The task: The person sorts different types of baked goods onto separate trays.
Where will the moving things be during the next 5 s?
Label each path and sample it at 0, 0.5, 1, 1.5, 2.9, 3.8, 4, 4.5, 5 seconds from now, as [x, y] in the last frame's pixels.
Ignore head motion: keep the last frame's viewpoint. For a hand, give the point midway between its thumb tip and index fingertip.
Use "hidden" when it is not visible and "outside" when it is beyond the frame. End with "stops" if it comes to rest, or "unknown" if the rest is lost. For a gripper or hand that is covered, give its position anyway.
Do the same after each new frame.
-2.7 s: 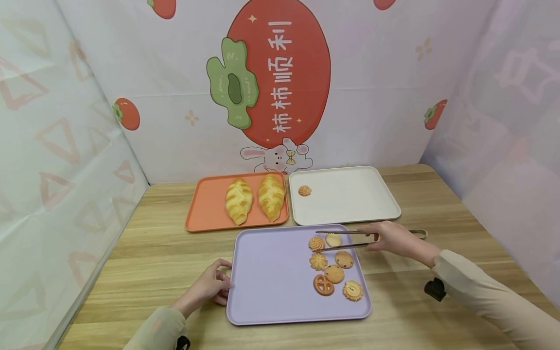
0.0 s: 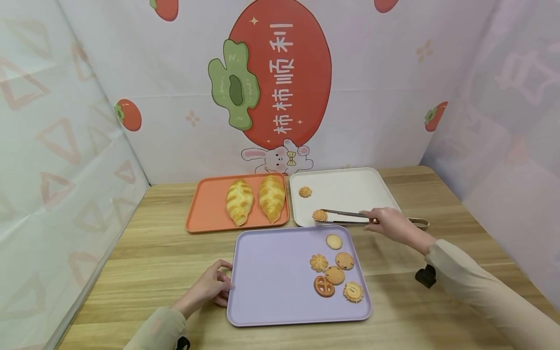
metal tongs: [374, 219] [375, 210] [373, 203] [372, 200] [370, 200] [374, 206] [376, 209] [375, 220] [374, 231]
small swirl cookie: [319, 216] [324, 203] [327, 194] stops
right hand: [364, 222] [365, 212] [365, 205] [363, 202] [361, 203] [366, 210] [367, 212] [367, 222] [365, 234]

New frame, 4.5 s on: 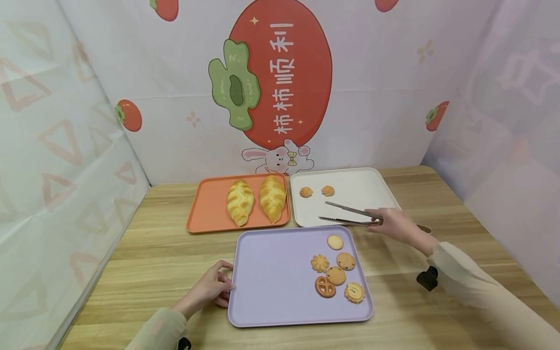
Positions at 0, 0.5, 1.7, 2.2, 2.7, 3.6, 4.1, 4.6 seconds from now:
metal tongs: [376, 220] [375, 231] [375, 253] [375, 255] [378, 259] [378, 257] [378, 252] [380, 243]
flower-shaped cookie: [319, 262] [319, 262] [319, 262] [319, 262] [319, 263] [319, 260] [321, 254] [323, 242]
right hand: [368, 222] [366, 234] [367, 257] [367, 261] [368, 265] [368, 261] [368, 255] [371, 245]

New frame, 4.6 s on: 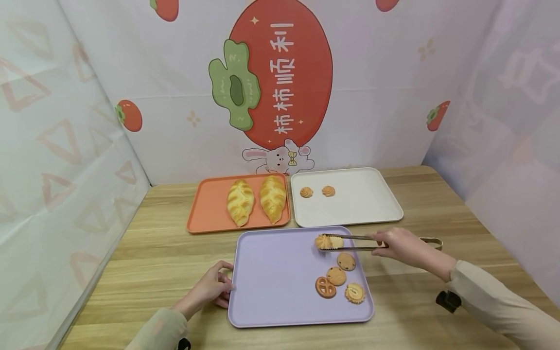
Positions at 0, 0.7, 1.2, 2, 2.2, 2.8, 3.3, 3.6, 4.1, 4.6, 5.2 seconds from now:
metal tongs: [381, 243] [387, 230] [391, 219] [396, 208] [396, 205] [397, 201] stops
flower-shaped cookie: [323, 242] [328, 225] [335, 211] [346, 197] [348, 195] [351, 191] stops
right hand: [371, 246] [375, 233] [379, 221] [386, 210] [387, 207] [388, 202] stops

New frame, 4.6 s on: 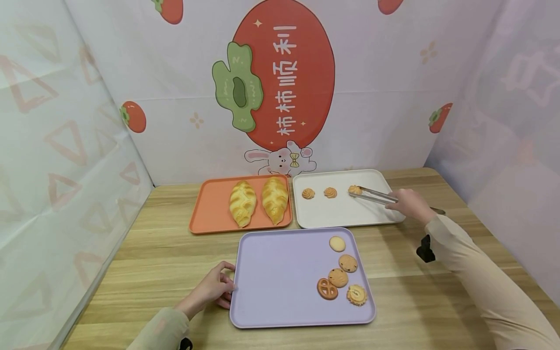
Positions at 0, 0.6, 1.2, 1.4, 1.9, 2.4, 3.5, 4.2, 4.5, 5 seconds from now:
metal tongs: [398, 201] [396, 202] [397, 205] [398, 206] [400, 212] [398, 222] [398, 247] [396, 251] stops
right hand: [390, 202] [387, 202] [388, 204] [387, 206] [388, 216] [386, 223] [383, 249] [383, 253] stops

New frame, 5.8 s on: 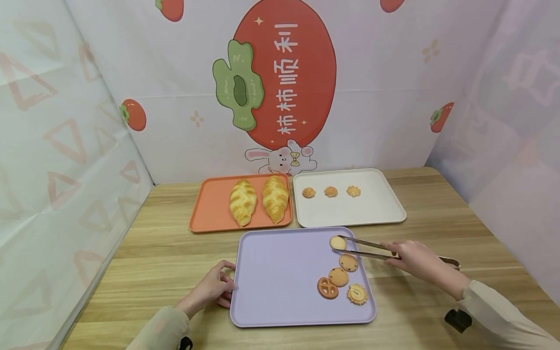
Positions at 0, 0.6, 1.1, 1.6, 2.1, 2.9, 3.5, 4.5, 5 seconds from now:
metal tongs: [397, 252] [396, 251] [399, 244] [403, 231] [405, 219] [413, 211] [417, 208] stops
pale round cookie: [338, 242] [337, 241] [339, 232] [344, 217] [350, 204] [362, 195] [371, 191] [375, 189] [376, 190]
right hand: [384, 255] [383, 253] [386, 245] [390, 233] [395, 222] [401, 214] [409, 211] stops

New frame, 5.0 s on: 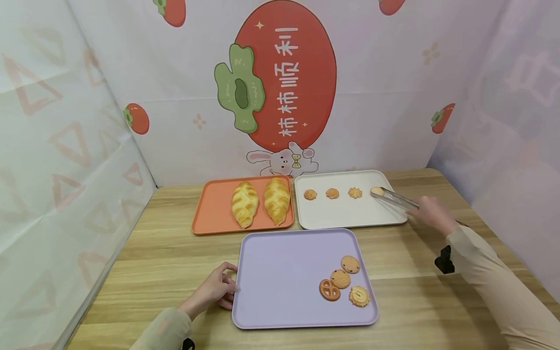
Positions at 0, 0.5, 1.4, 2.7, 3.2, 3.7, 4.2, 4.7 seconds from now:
metal tongs: [420, 208] [421, 209] [421, 214] [413, 238] [410, 246] [408, 245] stops
right hand: [412, 208] [412, 212] [409, 214] [401, 241] [400, 251] stops

